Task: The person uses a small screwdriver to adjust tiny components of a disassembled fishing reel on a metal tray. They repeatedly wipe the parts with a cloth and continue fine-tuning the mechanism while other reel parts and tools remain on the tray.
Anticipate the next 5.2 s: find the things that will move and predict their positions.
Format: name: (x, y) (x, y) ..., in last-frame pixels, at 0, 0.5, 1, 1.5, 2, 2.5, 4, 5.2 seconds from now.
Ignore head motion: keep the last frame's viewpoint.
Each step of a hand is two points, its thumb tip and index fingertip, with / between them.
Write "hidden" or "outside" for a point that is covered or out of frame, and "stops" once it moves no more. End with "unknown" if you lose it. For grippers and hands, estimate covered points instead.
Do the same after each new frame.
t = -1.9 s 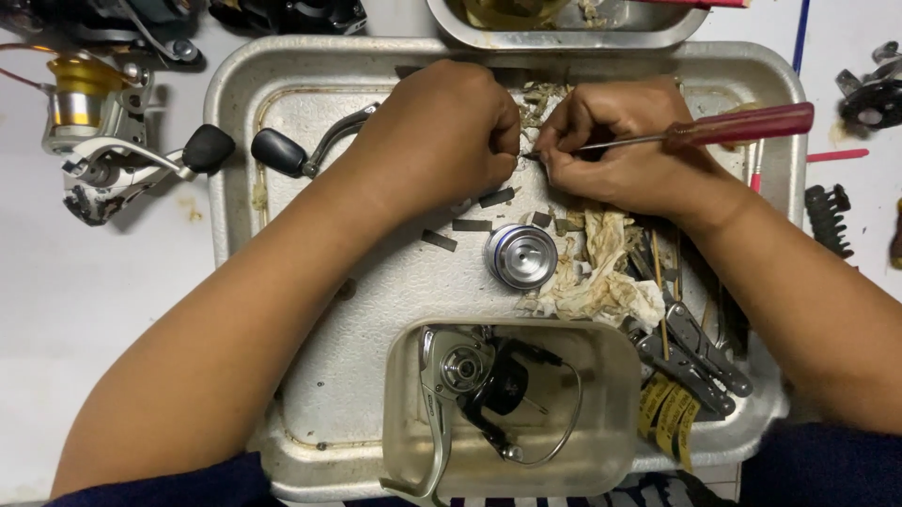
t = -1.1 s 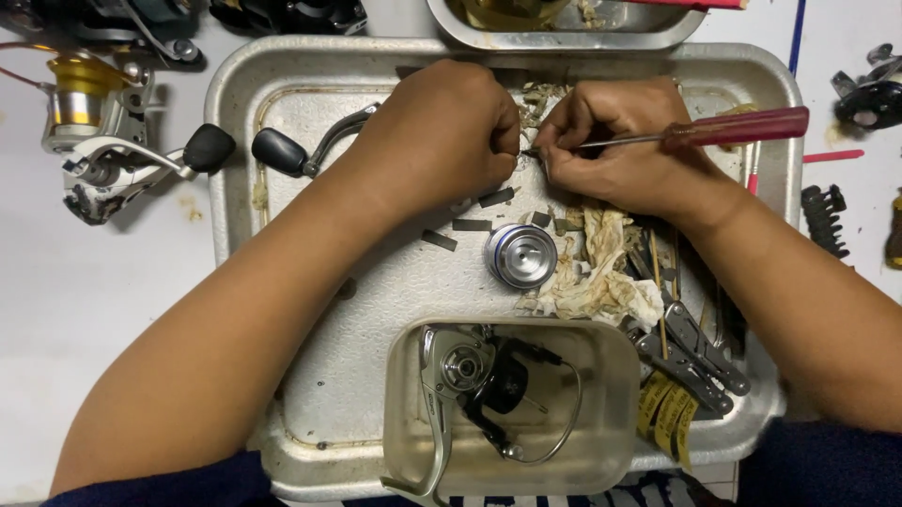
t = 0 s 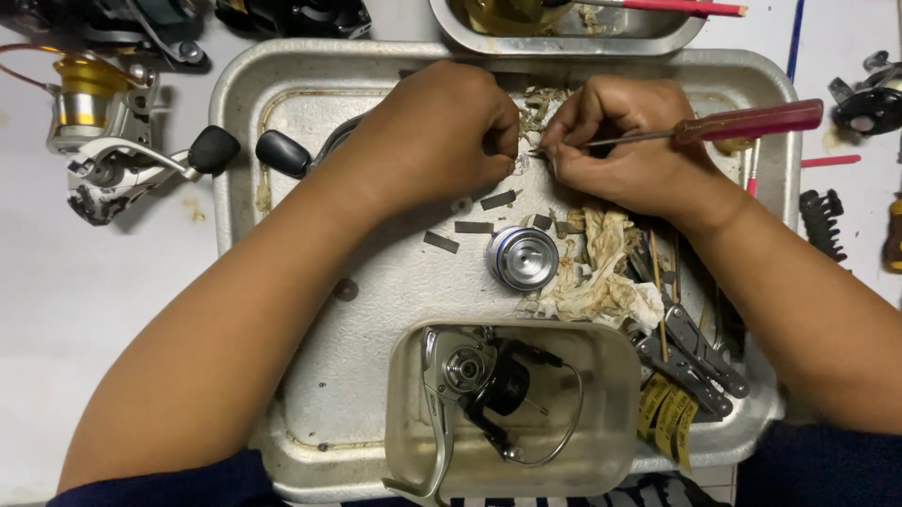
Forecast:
small red-handled screwdriver: (706, 130) (712, 130) (729, 132) (742, 135) (713, 135) (713, 135) (704, 139) (701, 137)
left hand: (494, 157)/(494, 172) (504, 167)/(524, 148) (518, 176)/(508, 155) (523, 176)/(517, 154) (512, 163)/(526, 160) (515, 172)/(519, 159) (506, 162)/(502, 168) (504, 161)/(499, 168)
right hand: (552, 140)/(586, 153) (548, 151)/(584, 153) (562, 149)/(595, 151) (573, 146)/(604, 151) (557, 156)/(590, 164) (559, 147)/(598, 158) (557, 149)/(601, 163) (550, 147)/(598, 161)

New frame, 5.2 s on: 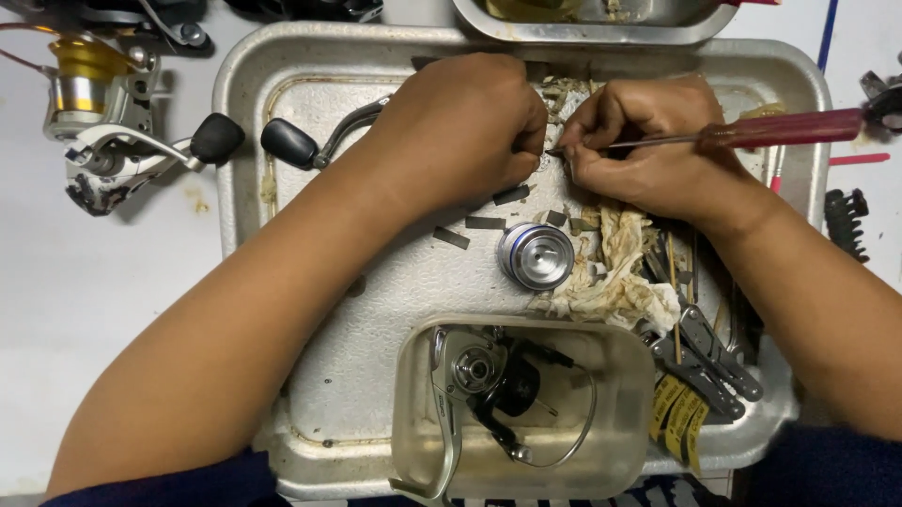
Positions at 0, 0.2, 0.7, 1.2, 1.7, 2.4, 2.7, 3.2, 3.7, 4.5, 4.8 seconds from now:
left hand: (521, 156)/(515, 164) (521, 156)/(515, 162) (525, 154)/(521, 162) (519, 158)/(515, 166) (520, 158)/(515, 168) (517, 160)/(517, 170) (522, 161)/(519, 168) (519, 158)/(517, 171) (526, 163)/(537, 149) (522, 158)/(524, 167) (517, 154)/(523, 168)

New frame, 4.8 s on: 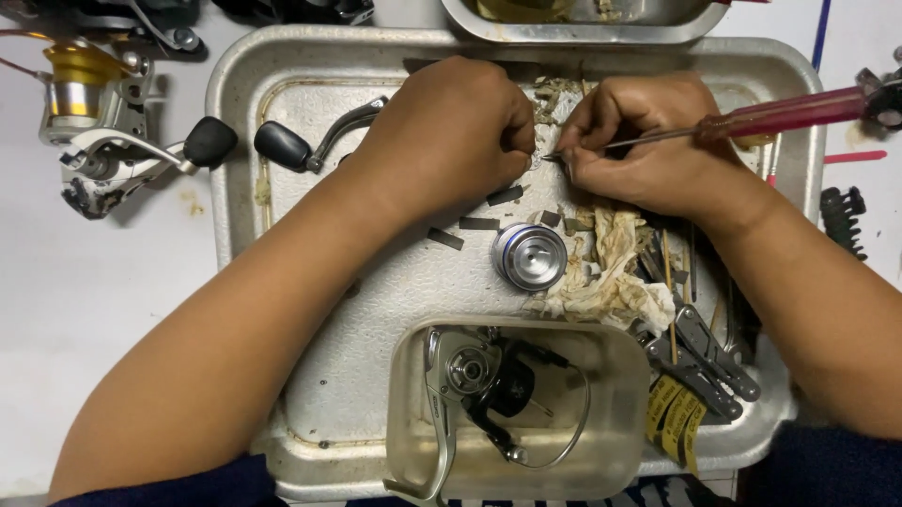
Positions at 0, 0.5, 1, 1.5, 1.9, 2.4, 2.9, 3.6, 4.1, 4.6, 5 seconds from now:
small red-handled screwdriver: (730, 124) (723, 136) (725, 135) (723, 135) stops
right hand: (568, 148)/(615, 159) (570, 152)/(611, 164) (568, 149)/(609, 164) (567, 153)/(611, 165) (570, 157)/(612, 167) (567, 153)/(611, 168) (571, 160)/(610, 171) stops

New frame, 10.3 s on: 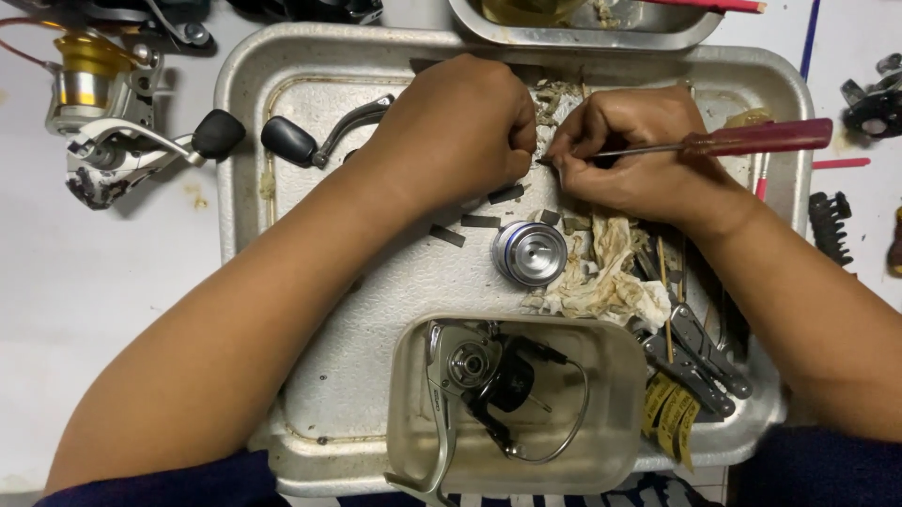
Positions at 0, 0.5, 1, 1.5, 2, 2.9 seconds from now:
small red-handled screwdriver: (713, 144) (723, 136) (719, 136) (722, 129) (734, 108) (678, 132)
left hand: (508, 155)/(518, 166) (508, 155)/(513, 172) (506, 156)/(513, 170) (508, 156)/(517, 169) (508, 155)/(513, 169) (534, 168)/(533, 143)
right hand: (566, 153)/(608, 166) (570, 147)/(605, 162) (564, 148)/(607, 159) (576, 148)/(610, 151) (567, 135)/(610, 138) (699, 216)/(706, 171)

